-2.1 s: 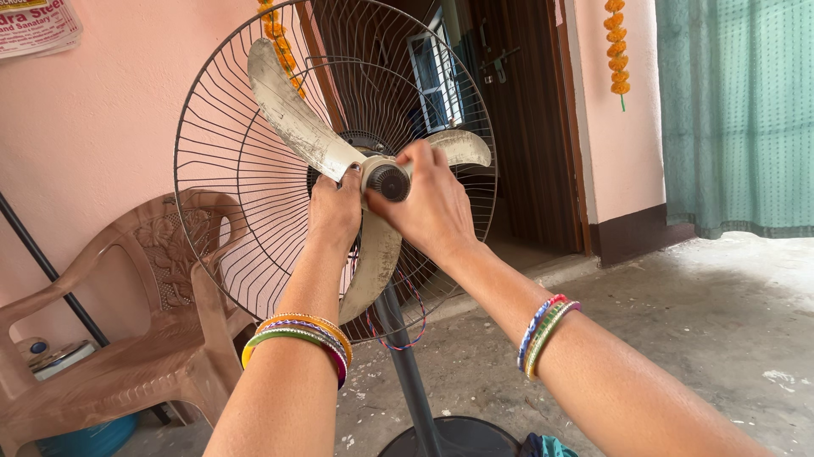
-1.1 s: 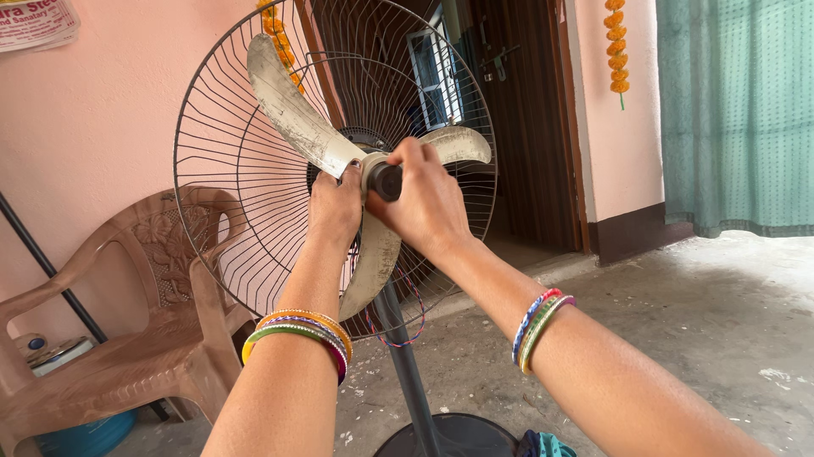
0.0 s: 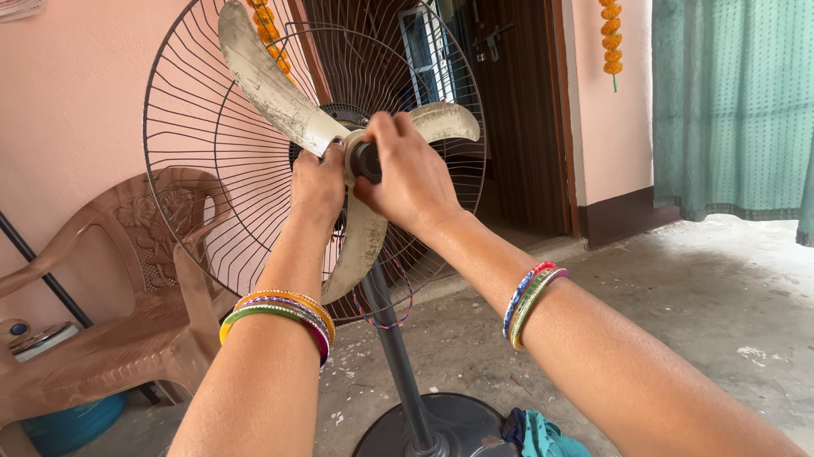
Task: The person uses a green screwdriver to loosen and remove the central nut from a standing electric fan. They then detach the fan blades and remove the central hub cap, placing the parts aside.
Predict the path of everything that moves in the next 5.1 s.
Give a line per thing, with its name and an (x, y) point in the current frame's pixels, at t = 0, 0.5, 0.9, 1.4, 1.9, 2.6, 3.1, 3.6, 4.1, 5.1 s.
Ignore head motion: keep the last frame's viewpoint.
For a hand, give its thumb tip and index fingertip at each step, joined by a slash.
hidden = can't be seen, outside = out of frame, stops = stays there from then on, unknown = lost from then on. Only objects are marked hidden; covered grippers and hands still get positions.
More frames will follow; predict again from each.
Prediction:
right hand: (360, 186)/(374, 142) (363, 191)/(362, 147) (363, 186)/(364, 135) (361, 184)/(369, 133) (359, 164)/(395, 152) (350, 165)/(383, 138) (351, 168)/(380, 138) (353, 178)/(367, 141) (368, 193)/(361, 145) (343, 164)/(380, 138)

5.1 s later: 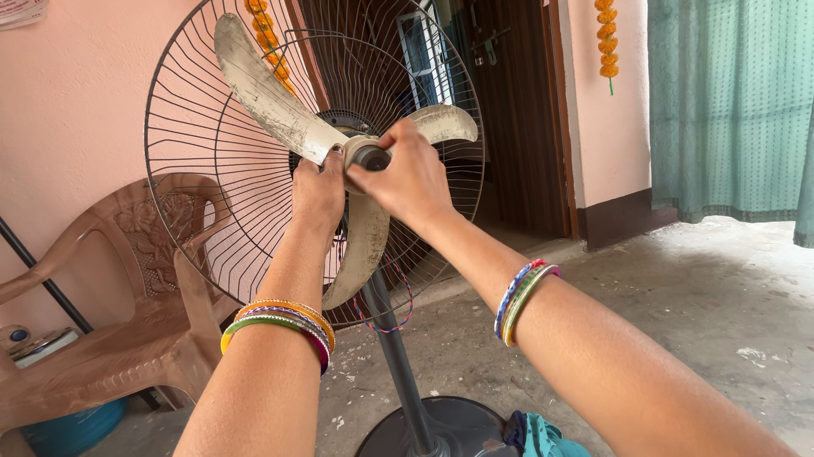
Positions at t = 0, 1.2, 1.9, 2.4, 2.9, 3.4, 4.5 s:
black round fan hub nut: (371, 161) (367, 170) (367, 172) (373, 165) (369, 168) (382, 166) (400, 192)
left hand: (335, 152)/(334, 160) (337, 150)/(331, 156) (337, 151)/(334, 156) (336, 151)/(328, 157) (336, 152)/(330, 158) (337, 150)/(331, 155) (345, 188)/(333, 163)
right hand: (349, 170)/(385, 144) (372, 197)/(359, 150) (378, 197)/(362, 151) (351, 171)/(396, 153) (360, 195)/(376, 147) (367, 171)/(395, 151) (427, 191)/(389, 152)

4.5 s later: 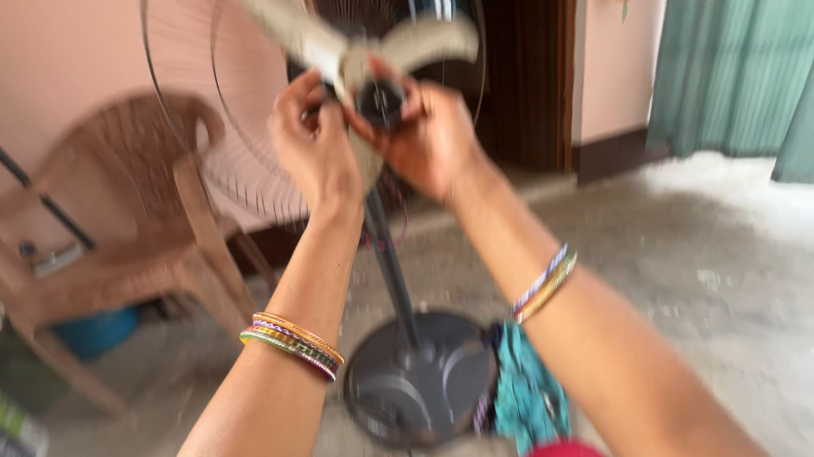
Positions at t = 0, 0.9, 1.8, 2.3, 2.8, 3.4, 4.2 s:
black round fan hub nut: (380, 103) (307, 306) (261, 363) (281, 418) (302, 437) (304, 443) (302, 407)
green-handled screwdriver: hidden outside outside outside outside outside (300, 443)
left hand: (325, 96)/(312, 68) (296, 326)/(285, 300) (247, 367)/(254, 361) (270, 415)/(273, 417) (292, 438)/(289, 444) (298, 440)/(296, 446) (294, 410)/(297, 404)
right hand: (407, 103)/(370, 60) (331, 305)/(286, 280) (273, 366)/(239, 353) (284, 420)/(268, 408) (308, 434)/(316, 426) (306, 441)/(305, 437) (308, 414)/(303, 392)

